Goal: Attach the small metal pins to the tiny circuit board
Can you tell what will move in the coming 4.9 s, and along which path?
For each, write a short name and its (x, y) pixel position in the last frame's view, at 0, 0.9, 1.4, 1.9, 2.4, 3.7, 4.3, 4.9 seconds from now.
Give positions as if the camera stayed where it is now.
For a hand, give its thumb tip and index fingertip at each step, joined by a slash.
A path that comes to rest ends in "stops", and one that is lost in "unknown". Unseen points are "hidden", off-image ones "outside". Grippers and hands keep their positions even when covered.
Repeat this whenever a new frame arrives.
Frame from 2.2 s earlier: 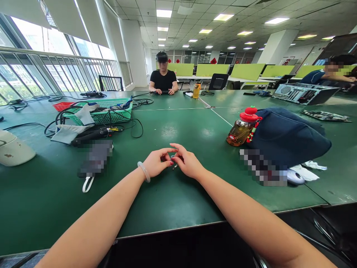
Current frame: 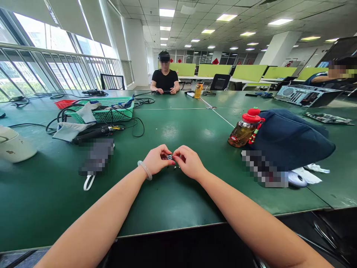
tiny circuit board: (170, 157) (168, 158) (168, 158) (170, 161) (161, 154) (169, 157) (171, 160) (171, 161)
left hand: (176, 163)/(169, 156) (171, 163)/(168, 158) (171, 164)/(167, 159) (176, 169)/(170, 162) (164, 159)/(161, 154) (172, 164)/(168, 158) (175, 167)/(170, 160) (175, 168)/(170, 161)
right hand: (175, 157)/(174, 158) (174, 164)/(175, 166) (174, 162)/(174, 165) (172, 162)/(174, 162) (168, 167)/(169, 166) (174, 161)/(172, 154) (173, 163)/(173, 154) (175, 164)/(174, 155)

